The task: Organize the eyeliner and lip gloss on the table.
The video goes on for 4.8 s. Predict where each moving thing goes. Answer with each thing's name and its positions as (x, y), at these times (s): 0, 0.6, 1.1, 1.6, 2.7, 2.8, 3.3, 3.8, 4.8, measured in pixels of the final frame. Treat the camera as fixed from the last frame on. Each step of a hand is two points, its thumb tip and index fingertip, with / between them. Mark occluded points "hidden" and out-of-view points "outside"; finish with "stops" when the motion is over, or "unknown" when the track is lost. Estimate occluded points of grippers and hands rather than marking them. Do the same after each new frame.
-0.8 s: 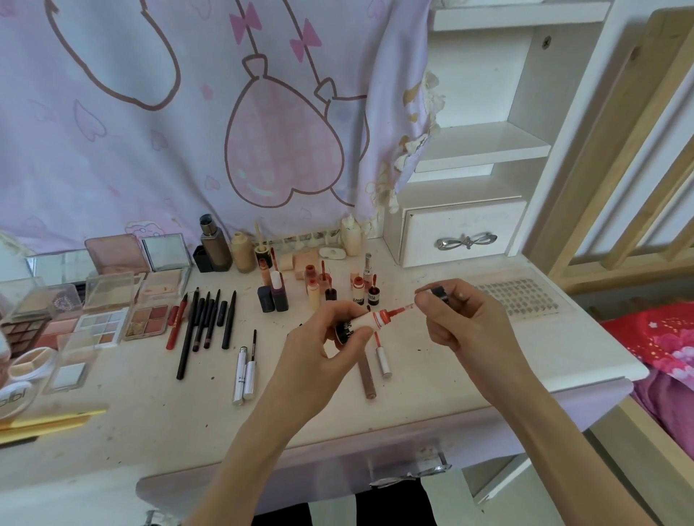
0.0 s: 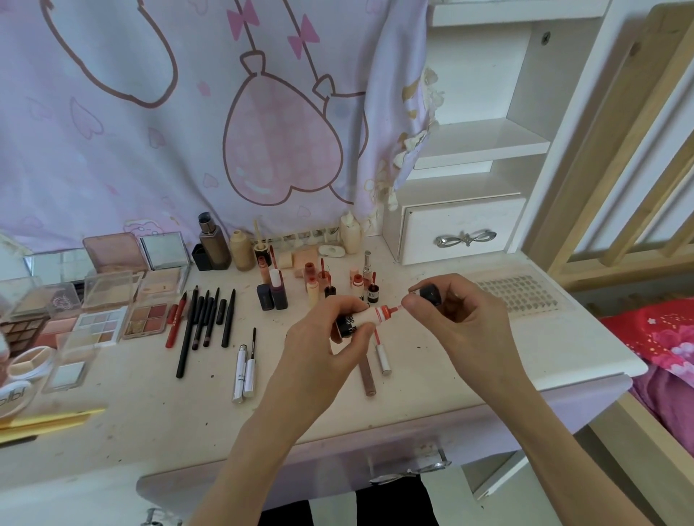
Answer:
small white lip gloss bottle with red neck: (367, 319) (371, 301) (396, 292) (404, 284) (402, 270) stops
black lip gloss cap with red applicator: (427, 295) (451, 289) (433, 272) (413, 271) (420, 272) stops
clear false eyelash case: (516, 295) (516, 295) (516, 295) (516, 295) (516, 295) (516, 295) (516, 295) (529, 308) (532, 263)
left hand: (372, 325)/(373, 308) (369, 309)/(372, 289) (399, 288)/(401, 294) (404, 275)/(405, 287) (417, 287)/(403, 268) (434, 300)/(425, 280) (510, 359)/(481, 306) (535, 334)/(503, 300) (496, 275)/(518, 279)
right hand: (402, 297)/(409, 299) (446, 295)/(444, 289) (426, 278)/(428, 276) (408, 277)/(409, 276) (446, 272)/(438, 267) (468, 280)/(458, 276) (512, 334)/(491, 326) (558, 325)/(556, 322) (552, 284)/(539, 268)

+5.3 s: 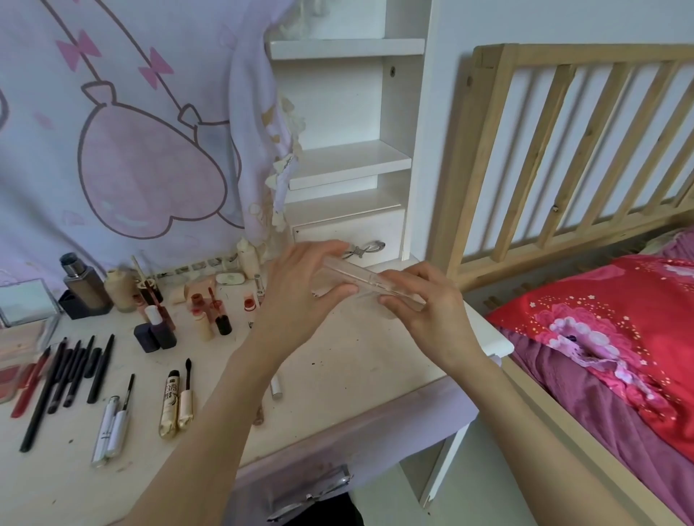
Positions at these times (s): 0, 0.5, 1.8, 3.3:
clear false eyelash case: (367, 282) (381, 278) (384, 305) (382, 303)
left hand: (360, 281)/(350, 244) (358, 289)/(346, 281) (372, 243)/(377, 247) (361, 259)/(363, 230)
right hand: (379, 294)/(375, 270) (428, 262)/(399, 263) (423, 305)/(430, 295) (379, 314)/(413, 279)

